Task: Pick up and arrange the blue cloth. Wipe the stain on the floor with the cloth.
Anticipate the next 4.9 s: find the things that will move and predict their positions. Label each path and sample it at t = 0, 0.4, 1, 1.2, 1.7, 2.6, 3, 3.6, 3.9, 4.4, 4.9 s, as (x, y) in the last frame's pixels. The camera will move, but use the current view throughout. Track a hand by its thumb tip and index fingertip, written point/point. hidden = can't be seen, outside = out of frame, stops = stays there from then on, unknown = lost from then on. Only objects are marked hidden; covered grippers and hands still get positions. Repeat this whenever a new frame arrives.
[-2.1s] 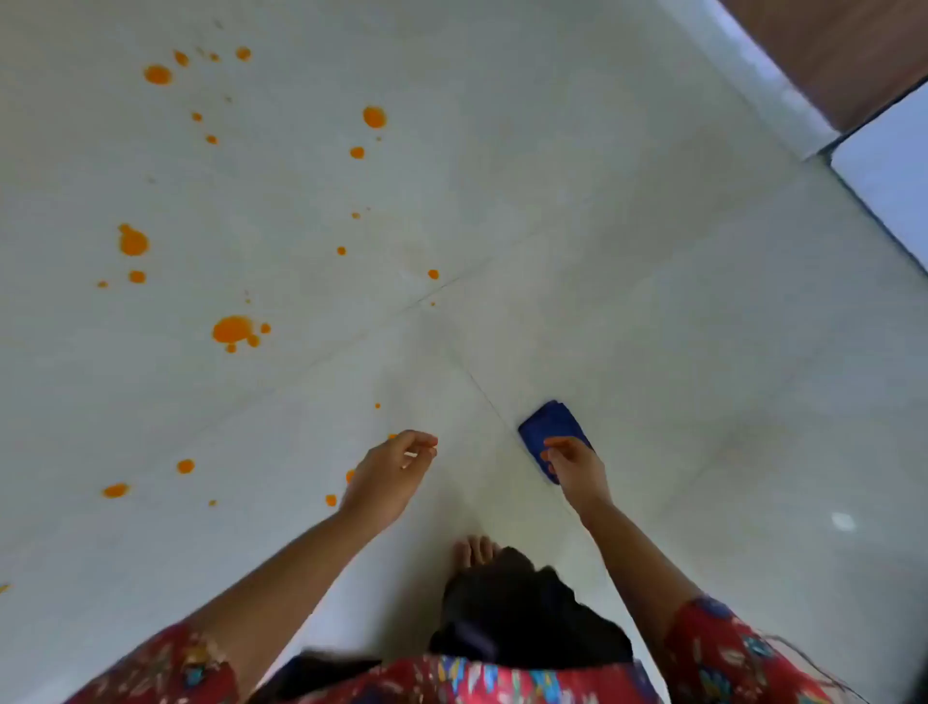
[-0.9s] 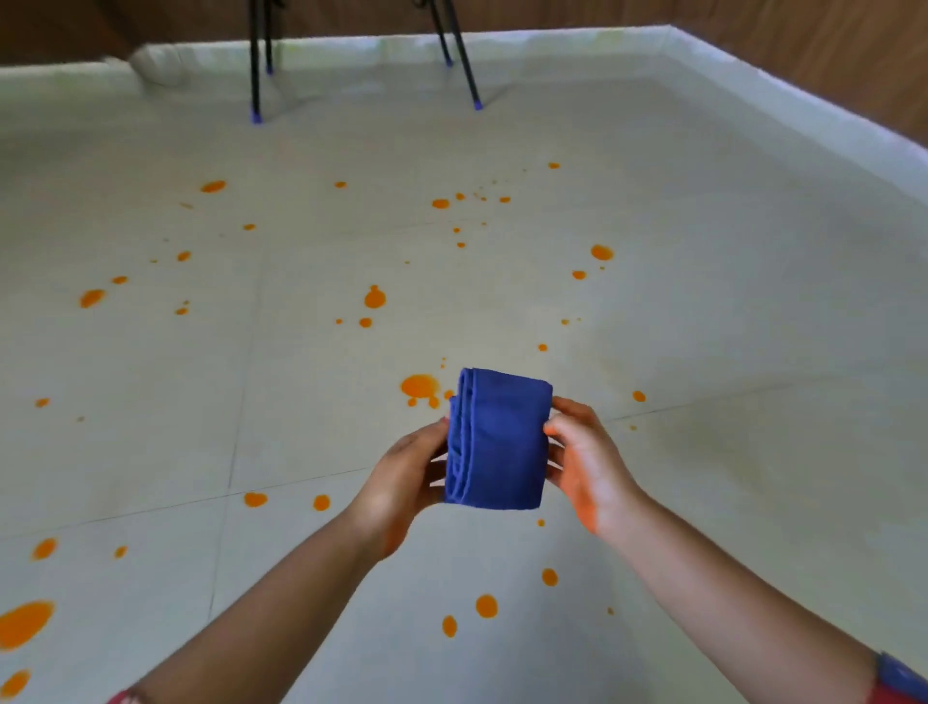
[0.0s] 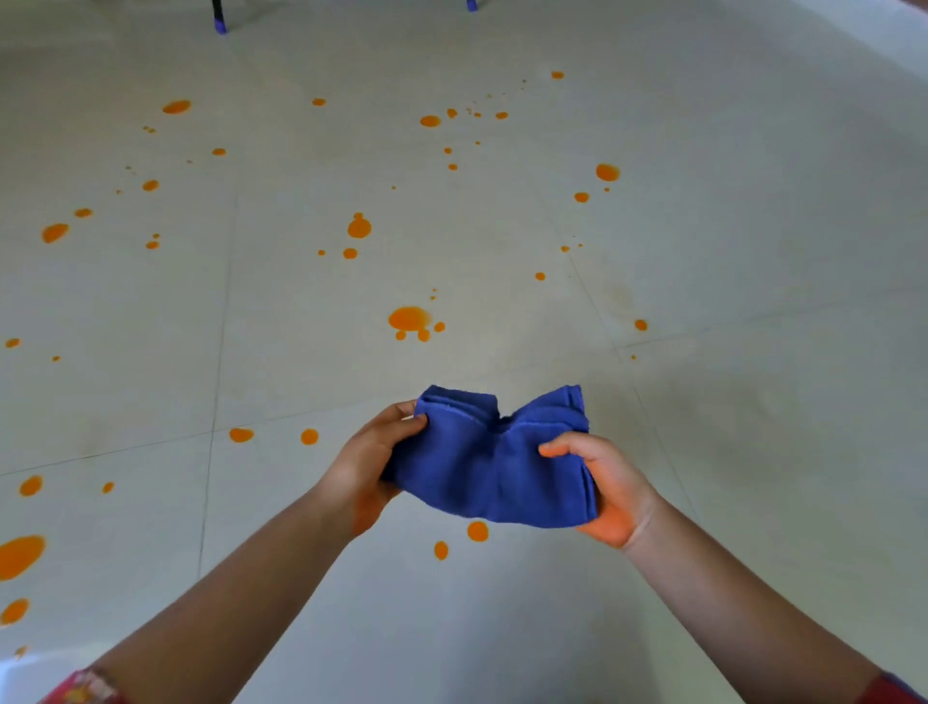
blue cloth: (494, 462) (685, 436) (676, 536) (686, 544) (587, 478) (568, 436) (545, 424) (630, 419) (668, 508) (648, 531) (667, 541)
left hand: (425, 417)/(439, 409) (515, 468)/(526, 454) (457, 529)/(470, 492) (449, 528)/(461, 486) (533, 407)/(534, 424) (544, 389)/(538, 388) (507, 404)/(490, 410) (571, 381)/(605, 342) (597, 547)/(640, 519) (482, 566)/(499, 536) (419, 585)/(418, 470)
right hand: (534, 451)/(509, 435) (709, 509)/(681, 472) (629, 515)/(645, 474) (655, 519)/(656, 480) (617, 434)/(562, 436) (602, 395)/(543, 379) (599, 400)/(596, 394) (766, 398)/(733, 392) (751, 564)/(734, 574) (615, 517)/(623, 476) (644, 529)/(638, 487)

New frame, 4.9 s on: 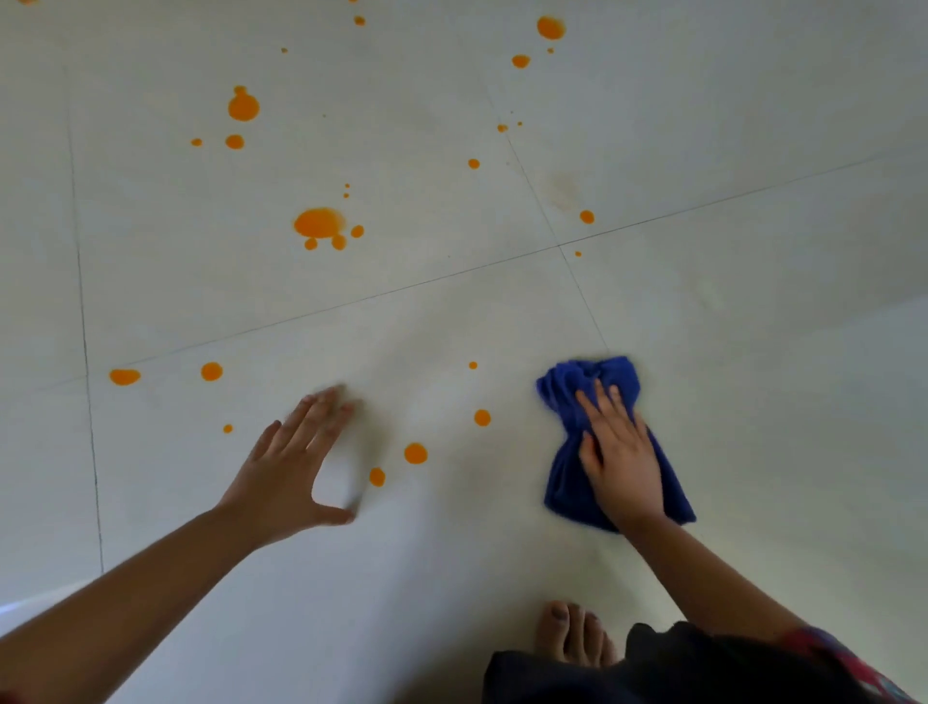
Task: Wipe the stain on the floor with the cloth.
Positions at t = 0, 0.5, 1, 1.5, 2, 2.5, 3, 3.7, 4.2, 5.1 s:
blue cloth: (610, 443) (628, 424) (587, 398) (567, 389) (572, 391) (545, 396) (529, 411) (427, 498) (395, 501) (289, 452)
left hand: (356, 516)/(344, 399) (358, 529)/(341, 399) (359, 533)/(342, 399) (361, 531)/(342, 399) (360, 530)/(339, 397) (358, 531)/(335, 398) (359, 529)/(333, 397) (311, 558)/(291, 454) (196, 507)/(169, 452) (157, 492)/(117, 452)
right hand: (588, 434)/(583, 394) (603, 408)/(609, 375) (569, 385)/(559, 354) (536, 383)/(532, 349) (542, 386)/(534, 348) (517, 394)/(508, 353) (501, 411)/(483, 374) (397, 518)/(371, 482) (389, 540)/(341, 523) (266, 487)/(233, 454)

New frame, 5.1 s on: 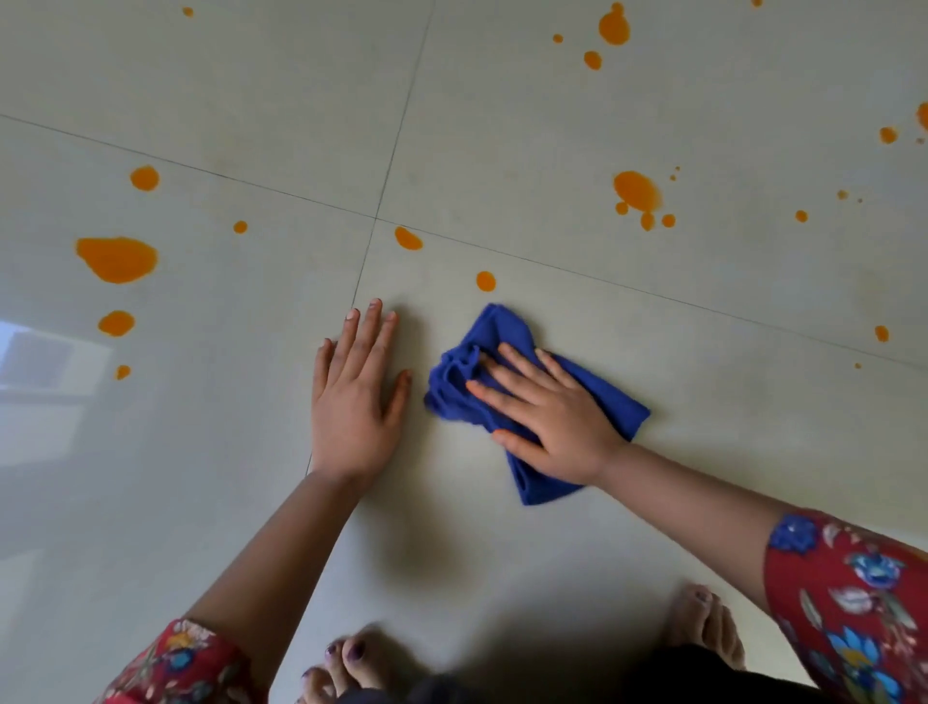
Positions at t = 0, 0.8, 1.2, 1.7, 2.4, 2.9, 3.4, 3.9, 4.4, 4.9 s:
blue cloth: (532, 405) (547, 313) (541, 284) (526, 309) (504, 291) (433, 325) (379, 321) (324, 332) (195, 358) (180, 360)
left hand: (401, 371)/(388, 312) (385, 365)/(369, 312) (397, 363)/(369, 310) (345, 359)/(319, 311) (342, 360)/(326, 310) (202, 494)/(193, 447) (62, 439)/(24, 397) (51, 420)/(3, 378) (48, 427)/(5, 382) (37, 439)/outside
right hand: (493, 424)/(474, 374) (512, 322)/(495, 285) (504, 291)/(486, 256) (492, 329)/(459, 301) (459, 294)/(449, 258) (391, 347)/(363, 311) (324, 345)/(313, 288) (277, 354)/(245, 318) (158, 400)/(99, 368) (140, 400)/(91, 371)

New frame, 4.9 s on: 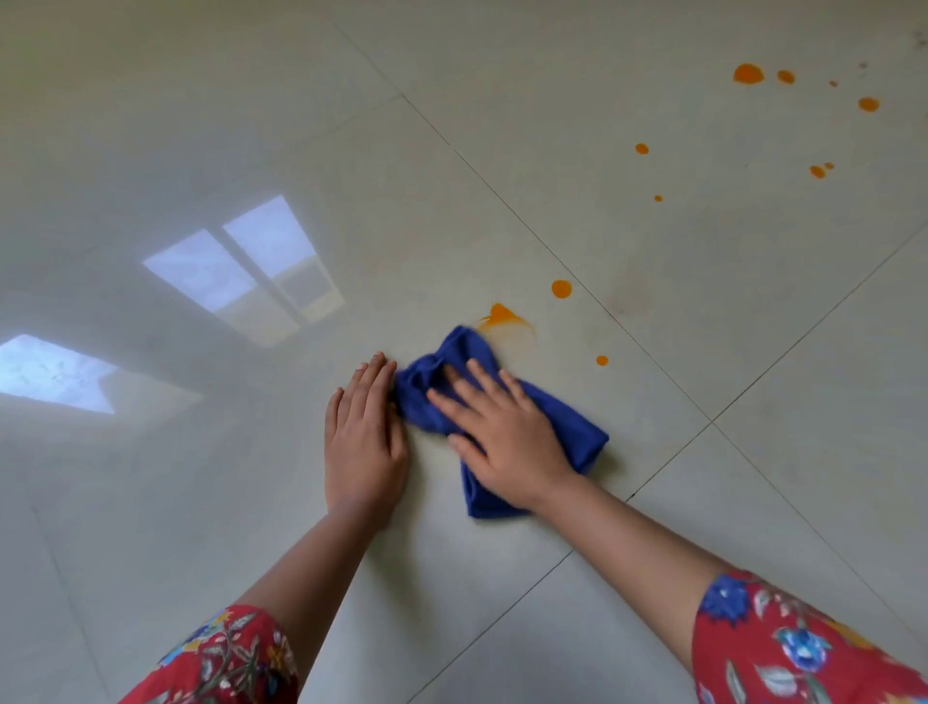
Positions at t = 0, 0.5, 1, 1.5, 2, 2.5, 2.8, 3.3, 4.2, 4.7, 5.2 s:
blue cloth: (496, 422) (498, 394) (529, 403) (545, 330) (536, 291) (567, 319) (513, 475) (662, 442) (500, 312) (566, 294) (651, 394)
left hand: (388, 413)/(388, 364) (398, 408)/(396, 363) (395, 416)/(395, 367) (397, 414)/(397, 364) (387, 412)/(385, 358) (366, 417)/(360, 357) (361, 417)/(354, 360) (480, 376)/(469, 328) (412, 369)/(387, 328) (374, 395)/(354, 349) (386, 398)/(374, 353)
right hand: (454, 431)/(440, 388) (463, 394)/(453, 358) (482, 410)/(482, 364) (497, 327)/(500, 286) (489, 281)/(501, 242) (517, 308)/(525, 273) (469, 493)/(443, 449) (612, 442)/(599, 396) (463, 314)/(454, 277) (521, 281)/(529, 245) (604, 383)/(603, 344)

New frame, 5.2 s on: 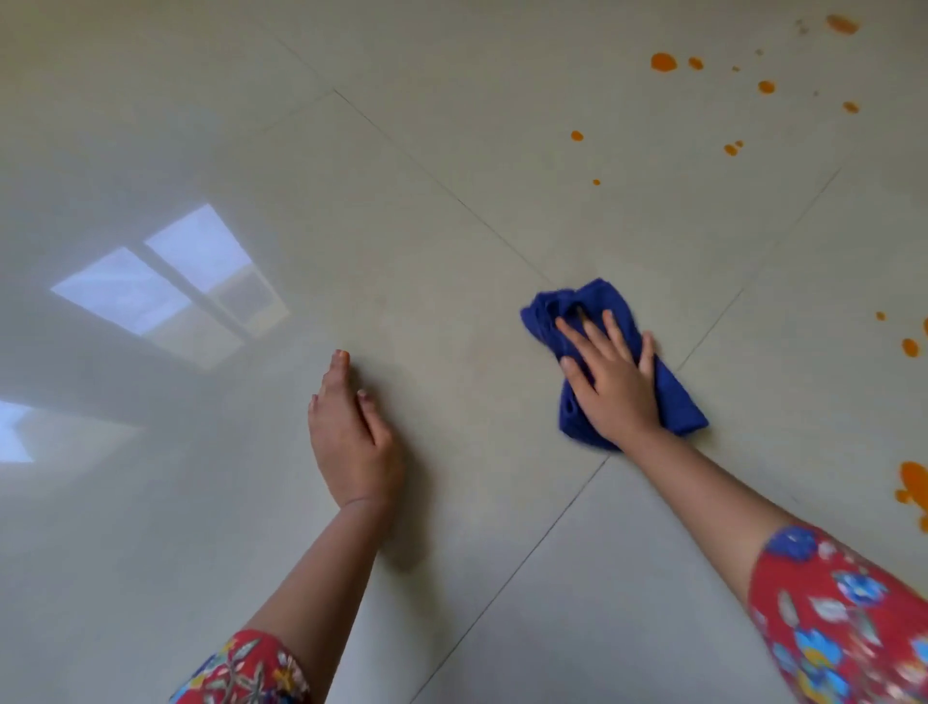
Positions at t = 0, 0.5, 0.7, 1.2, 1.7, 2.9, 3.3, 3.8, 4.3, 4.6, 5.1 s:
blue cloth: (609, 366) (635, 473) (657, 449) (770, 516) (896, 510) (901, 498) outside outside outside outside outside
left hand: (356, 401)/(338, 357) (443, 374)/(427, 337) (501, 399)/(493, 357) (653, 437)/(655, 393) (779, 432)/(766, 393) (798, 424)/(797, 390) (799, 424)/(801, 389) (802, 424)/(801, 392) (831, 443)/(819, 406) (917, 479)/(902, 427) (903, 483)/(890, 432)
right hand: (565, 361)/(560, 325) (594, 468)/(586, 421) (614, 433)/(624, 387) (731, 534)/(706, 473) (847, 495)/(833, 457) (875, 480)/(859, 447) outside outside outside outside/(926, 468) outside

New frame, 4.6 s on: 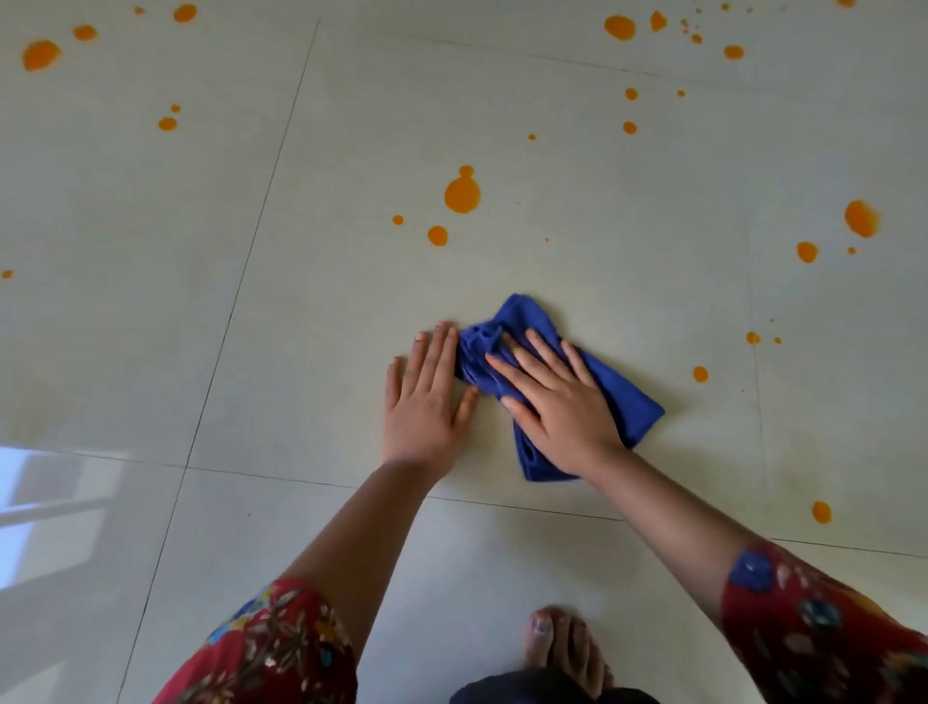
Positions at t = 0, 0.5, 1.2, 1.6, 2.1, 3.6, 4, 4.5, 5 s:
blue cloth: (552, 389) (544, 314) (666, 456) (711, 584) (739, 614) (742, 420) (766, 333) (750, 322) (733, 351)
left hand: (470, 385)/(451, 333) (471, 390)/(453, 339) (468, 393)/(466, 333) (573, 475)/(562, 393) (581, 483)/(564, 396) (589, 414)/(560, 321) (588, 413)/(558, 322) (588, 413)/(559, 323) (565, 395)/(546, 321)
right hand: (508, 393)/(498, 351) (503, 321)/(491, 286) (621, 447)/(612, 406) (659, 560)/(663, 510) (691, 587)/(694, 534) (704, 397)/(713, 360) (735, 308)/(758, 283) (710, 301)/(725, 269) (690, 325)/(701, 291)

